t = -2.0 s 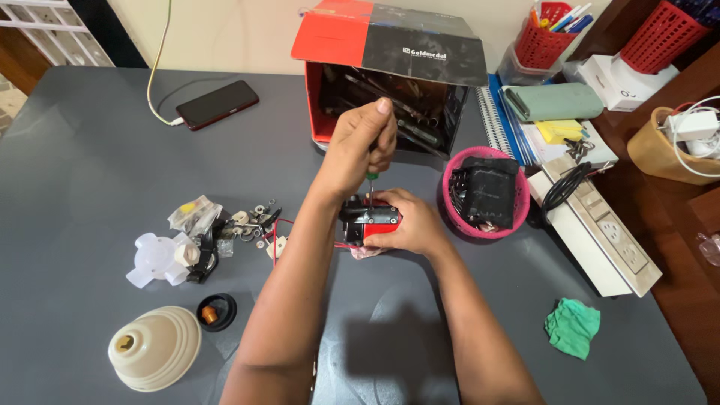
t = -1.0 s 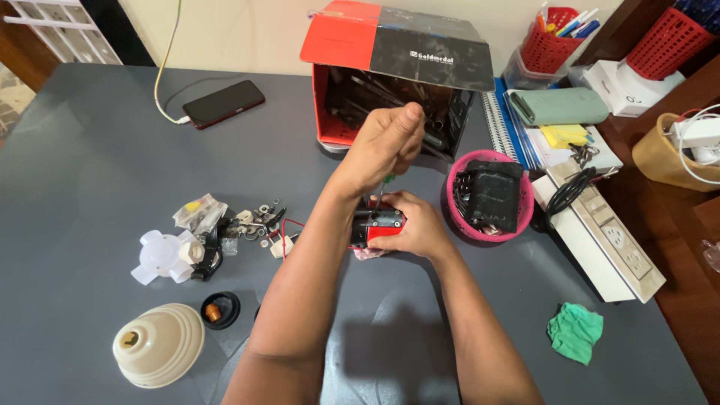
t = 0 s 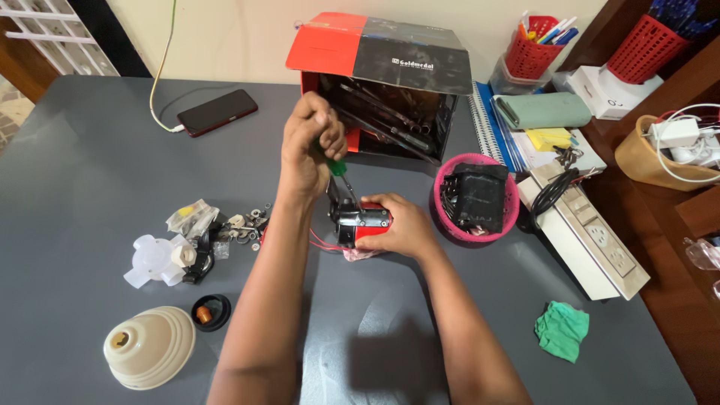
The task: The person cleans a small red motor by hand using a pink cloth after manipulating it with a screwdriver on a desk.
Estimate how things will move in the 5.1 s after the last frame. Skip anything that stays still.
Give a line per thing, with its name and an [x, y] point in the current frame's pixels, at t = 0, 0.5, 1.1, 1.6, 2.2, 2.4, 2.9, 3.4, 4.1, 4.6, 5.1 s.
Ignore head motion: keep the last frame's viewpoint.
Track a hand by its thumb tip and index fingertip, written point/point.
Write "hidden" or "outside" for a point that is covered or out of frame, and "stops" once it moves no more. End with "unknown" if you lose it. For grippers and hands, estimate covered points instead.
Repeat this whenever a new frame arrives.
green-handled screwdriver: [336, 166] [319, 163] [362, 180] [357, 169] hidden hidden hidden [369, 175] [374, 170] hidden hidden
left hand: [321, 112]/[319, 124] [296, 107]/[286, 104] [369, 151]/[355, 142] [375, 153]/[362, 146] [388, 152]/[387, 183] [393, 142]/[396, 176] [391, 139]/[388, 174] [349, 111]/[354, 134] [370, 104]/[370, 131] [397, 98]/[392, 123] [412, 106]/[400, 120]
right hand: [359, 246]/[366, 201] [367, 256]/[366, 203] [365, 251]/[372, 200] [364, 250]/[370, 205] [365, 232]/[370, 211] [366, 245]/[369, 222] [365, 248]/[369, 212] [365, 250]/[382, 207] stops

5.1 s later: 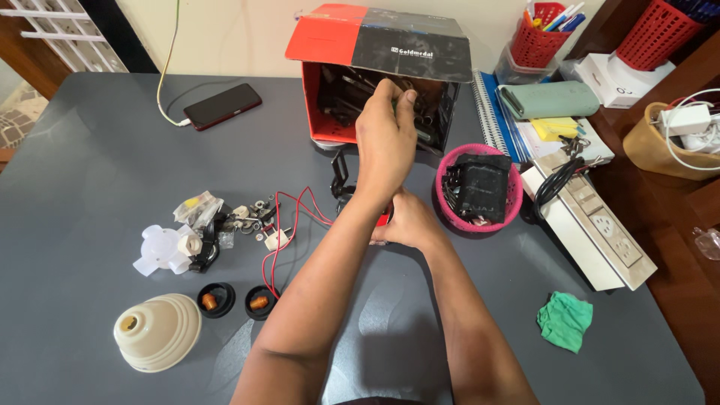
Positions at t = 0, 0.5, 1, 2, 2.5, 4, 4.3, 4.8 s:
green-handled screwdriver: hidden hidden hidden [326, 170] [325, 168] [359, 176] [348, 172] [331, 165]
small red and black motor: [377, 211] [375, 213] [371, 218] [363, 218] [360, 216] [361, 224] [361, 227] [365, 229]
left hand: [411, 92]/[399, 105] [399, 103]/[397, 93] [374, 79]/[390, 101] [300, 117]/[309, 125] [301, 120]/[310, 130] [387, 135]/[381, 166] [386, 142]/[374, 147] [339, 131]/[347, 149]
right hand: [368, 238]/[382, 193] [366, 234]/[380, 190] [364, 239]/[379, 198] [361, 230]/[370, 188] [351, 230]/[361, 186] [363, 199]/[362, 195] [362, 206]/[360, 201] [362, 206]/[358, 195]

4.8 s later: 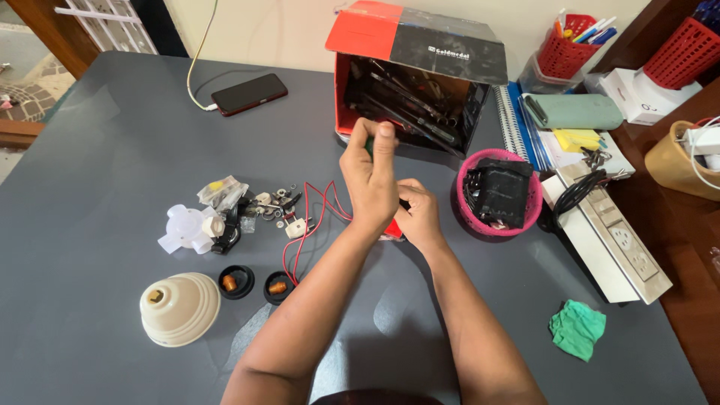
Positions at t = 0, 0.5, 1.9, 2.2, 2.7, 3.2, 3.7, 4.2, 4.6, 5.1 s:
green-handled screwdriver: [374, 155] [391, 163] hidden hidden hidden [386, 179] [394, 172] [401, 166] [407, 160] [410, 166]
small red and black motor: [389, 224] [383, 214] [376, 212] [388, 225] [389, 219] [386, 217] [391, 222] [393, 210] [387, 210] [388, 217]
left hand: [386, 123]/[389, 141] [411, 115]/[408, 134] [408, 124]/[419, 132] [451, 133]/[446, 173] [365, 106]/[383, 127] [408, 142]/[392, 169] [393, 118]/[405, 140] [406, 111]/[408, 144] [435, 122]/[416, 156] [434, 155]/[436, 158]
right hand: [388, 201]/[385, 189] [367, 224]/[386, 184] [383, 197]/[389, 186] [385, 204]/[394, 196] [383, 205]/[391, 196] [385, 212]/[388, 195] [383, 203]/[388, 188] [373, 221]/[387, 192] [376, 225]/[385, 184] [392, 215]/[396, 195]

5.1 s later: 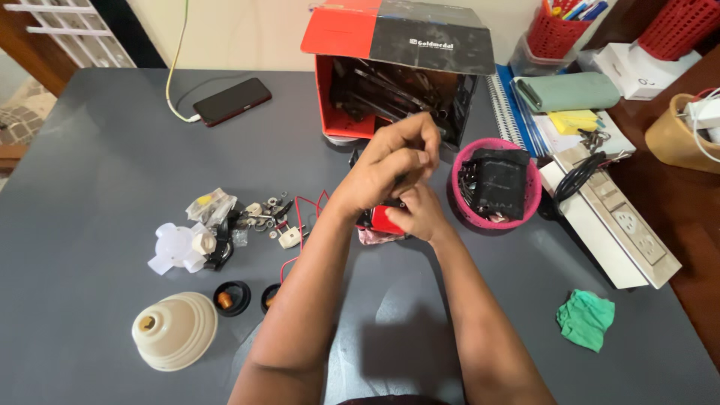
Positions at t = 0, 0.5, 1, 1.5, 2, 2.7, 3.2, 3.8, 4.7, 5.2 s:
green-handled screwdriver: [398, 169] [391, 169] [385, 170] [378, 168] [372, 163] [376, 162] [376, 163] [379, 162] [379, 186] [377, 174]
left hand: [422, 156]/[425, 159] [380, 115]/[384, 141] [404, 124]/[396, 170] [387, 129]/[398, 139] [368, 115]/[384, 141] [403, 133]/[391, 157] [408, 131]/[394, 157] [395, 115]/[394, 160] [417, 164]/[387, 182] [395, 127]/[388, 163]
right hand: [388, 214]/[390, 192] [387, 193]/[381, 185] [390, 190]/[386, 190] [388, 196]/[382, 183] [382, 205]/[381, 184] [382, 198]/[379, 189] [382, 198]/[376, 195] [386, 199]/[382, 193] [380, 201]/[376, 194] [386, 200]/[390, 199]

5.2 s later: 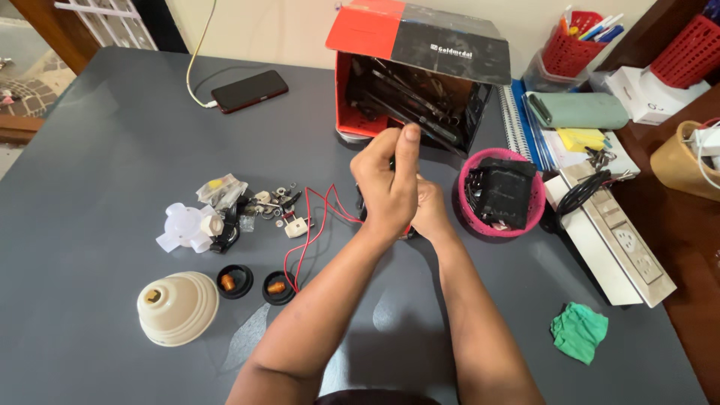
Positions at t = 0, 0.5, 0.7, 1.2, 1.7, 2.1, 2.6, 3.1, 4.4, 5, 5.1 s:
green-handled screwdriver: [393, 166] [403, 178] [404, 146] [412, 172] [412, 166] [411, 161] hidden hidden [390, 144] hidden hidden
left hand: [414, 122]/[403, 158] [454, 147]/[410, 166] [445, 106]/[421, 131] [461, 135]/[432, 169] [430, 129]/[423, 163] [427, 118]/[427, 150] [444, 124]/[436, 157] [401, 121]/[411, 125] [405, 106]/[405, 125] [405, 102]/[411, 118] [407, 102]/[418, 118]

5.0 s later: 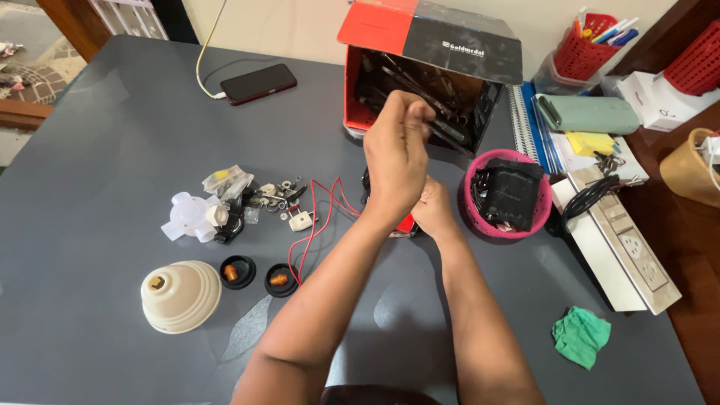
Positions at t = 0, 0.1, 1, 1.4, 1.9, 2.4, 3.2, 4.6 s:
green-handled screwdriver: hidden hidden [414, 159] [406, 159] [406, 156] [425, 179] [416, 169] [418, 161]
left hand: [418, 102]/[423, 118] [420, 102]/[430, 119] [440, 122]/[448, 131] [427, 115]/[434, 132] [410, 103]/[414, 149] [467, 173]/[446, 186] [453, 124]/[436, 155] [454, 128]/[447, 141]
right hand: [399, 192]/[398, 185] [400, 193]/[396, 187] [393, 196]/[391, 195] [394, 197]/[388, 196] [390, 198]/[392, 193] [394, 198]/[397, 187] [396, 197]/[394, 191] [400, 194]/[401, 191]

